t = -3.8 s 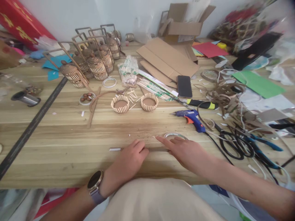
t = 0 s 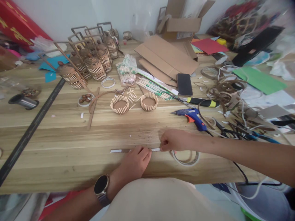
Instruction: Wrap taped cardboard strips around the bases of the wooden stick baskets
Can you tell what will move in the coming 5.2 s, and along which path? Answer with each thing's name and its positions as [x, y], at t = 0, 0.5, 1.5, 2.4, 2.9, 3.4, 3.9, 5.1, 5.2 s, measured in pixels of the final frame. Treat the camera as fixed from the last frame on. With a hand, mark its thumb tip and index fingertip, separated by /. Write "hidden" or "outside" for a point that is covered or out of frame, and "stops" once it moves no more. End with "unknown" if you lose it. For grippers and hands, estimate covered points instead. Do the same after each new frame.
taped brown cardboard strip: [151, 150] [149, 149] [150, 141] [151, 143] [139, 108] [120, 93] [146, 107] [152, 110] [152, 110]
roll of white double-sided tape: [185, 155] [182, 155] hidden [172, 129] [188, 88] [179, 82] [176, 96] [172, 99] [171, 99]
left hand: [145, 158]/[151, 152] [145, 152]/[150, 151] [147, 141]/[149, 152] [141, 144]/[146, 151] [128, 111]/[129, 115] [139, 101]/[139, 96] [149, 111]/[148, 107] [151, 111]/[147, 110] [152, 111]/[148, 111]
right hand: [163, 150]/[167, 151] [162, 148]/[167, 151] [165, 145]/[164, 146] [171, 136]/[159, 123] [183, 96]/[182, 81] [174, 89]/[171, 81] [172, 104]/[167, 96] [167, 108]/[161, 98] [167, 108]/[161, 98]

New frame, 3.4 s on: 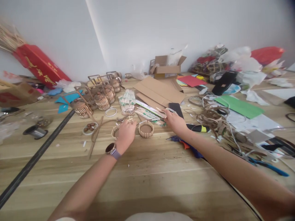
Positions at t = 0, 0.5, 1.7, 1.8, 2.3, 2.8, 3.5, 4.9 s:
taped brown cardboard strip: [121, 122] [143, 134] [149, 137] [149, 137] [154, 133] [153, 131] hidden [159, 167]
roll of white double-sided tape: [170, 112] [169, 124] [165, 126] [165, 126] [160, 132] [157, 133] [164, 128] [170, 164]
left hand: [137, 128]/[137, 124] [146, 138]/[145, 133] [148, 138]/[145, 136] [149, 138]/[145, 138] [153, 138]/[151, 139] [155, 137]/[154, 137] [154, 137]/[152, 135] [152, 165]/[152, 172]
right hand: [166, 117]/[163, 111] [165, 131]/[161, 123] [162, 134]/[156, 125] [162, 134]/[156, 125] [161, 136]/[154, 128] [159, 138]/[153, 130] [164, 134]/[159, 125] [168, 173]/[169, 156]

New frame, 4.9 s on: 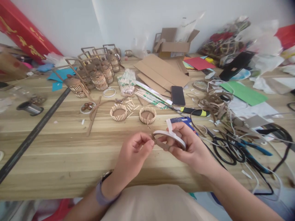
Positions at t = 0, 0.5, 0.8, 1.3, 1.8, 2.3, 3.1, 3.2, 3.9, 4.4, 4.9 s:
taped brown cardboard strip: [158, 142] [157, 143] [158, 142] [153, 140] [154, 143] [161, 153] [156, 146] [157, 146] [148, 145] [146, 160] [143, 153]
roll of white double-sided tape: [170, 139] [173, 141] [171, 141] [167, 143] [168, 143] [174, 141] [178, 145] [173, 144] [202, 129] [171, 143] [166, 147]
left hand: [152, 141]/[151, 147] [150, 141]/[148, 148] [149, 142]/[150, 149] [144, 139]/[146, 144] [144, 141]/[145, 147] [149, 154]/[149, 154] [151, 150]/[154, 155] [152, 151]/[156, 153] [144, 150]/[148, 158] [136, 160]/[143, 159] [142, 154]/[144, 152]
right hand: [166, 148]/[169, 132] [169, 149]/[174, 135] [167, 149]/[171, 138] [162, 150]/[166, 139] [165, 150]/[167, 139] [171, 149]/[171, 140] [165, 150]/[173, 139] [162, 150]/[168, 139] [188, 127]/[199, 124] [163, 151]/[164, 141] [163, 152]/[159, 144]

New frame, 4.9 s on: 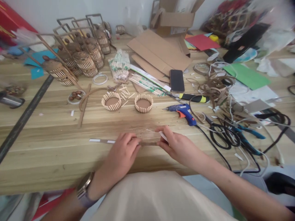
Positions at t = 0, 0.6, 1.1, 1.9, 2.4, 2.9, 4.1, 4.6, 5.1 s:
taped brown cardboard strip: [139, 143] [127, 143] [125, 143] [125, 143] [125, 142] [124, 142] [125, 143] [125, 142] [115, 148]
roll of white double-sided tape: [163, 136] [192, 139] [178, 154] [177, 151] [177, 152] [181, 158] [183, 157] [182, 156] [167, 129]
left hand: [138, 144]/[141, 142] [142, 151]/[147, 147] [140, 153]/[145, 151] [140, 152]/[148, 146] [142, 153]/[148, 147] [141, 153]/[148, 149] [142, 154]/[148, 149] [142, 154]/[148, 150] [151, 141]/[151, 142]
right hand: [160, 141]/[156, 133] [183, 139]/[181, 142] [162, 153]/[160, 151] [159, 152]/[160, 152] [158, 146]/[162, 151] [161, 149]/[157, 151] [162, 147]/[163, 154] [163, 147]/[167, 157] [162, 139]/[163, 142]

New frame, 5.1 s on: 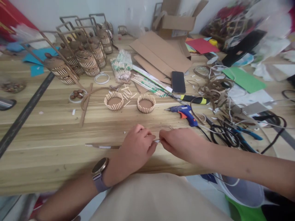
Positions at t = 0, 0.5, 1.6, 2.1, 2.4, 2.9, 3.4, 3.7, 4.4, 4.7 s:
taped brown cardboard strip: [118, 147] [117, 149] [115, 148] [114, 152] [103, 164] [104, 167] [159, 134] [160, 136] [162, 139] [160, 140]
roll of white double-sided tape: [170, 129] hidden [178, 131] stops
large black-handled scissors: [220, 131] [220, 131] [220, 130] [267, 128] [201, 149] [178, 149] [210, 135] [215, 134] [216, 124] [216, 124]
left hand: [155, 141]/[153, 142] [152, 136]/[153, 142] [147, 129]/[146, 135] [150, 129]/[149, 133] [153, 128]/[153, 133] [159, 130]/[159, 137] [161, 132]/[159, 137] [159, 134]/[160, 136] [165, 138]/[164, 132] [159, 141]/[162, 133]
right hand: [165, 139]/[165, 142] [162, 136]/[163, 139] [219, 133]/[217, 129] [262, 131]/[280, 121] [193, 145]/[193, 134] [162, 153]/[162, 145] [200, 134]/[201, 130] [213, 134]/[213, 127] [164, 137]/[165, 145] [168, 134]/[171, 143]

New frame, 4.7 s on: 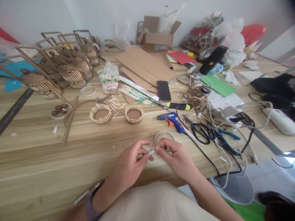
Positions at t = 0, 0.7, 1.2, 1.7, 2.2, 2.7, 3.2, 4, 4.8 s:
taped brown cardboard strip: [148, 153] [149, 150] [146, 146] [101, 178] [109, 165] [109, 166] [110, 165] [108, 168] [110, 169]
left hand: [147, 154]/[150, 145] [147, 151]/[148, 157] [143, 147]/[144, 155] [144, 151]/[148, 157] [147, 152]/[148, 159] [147, 153]/[149, 162] [147, 155]/[149, 164] [145, 157]/[148, 163] [147, 154]/[150, 160]
right hand: [155, 146]/[159, 155] [162, 140]/[162, 142] [173, 140]/[171, 142] [153, 148]/[150, 151] [154, 151]/[150, 154] [155, 153]/[150, 156] [155, 154]/[151, 158] [217, 123]/[211, 129] [167, 148]/[163, 137]

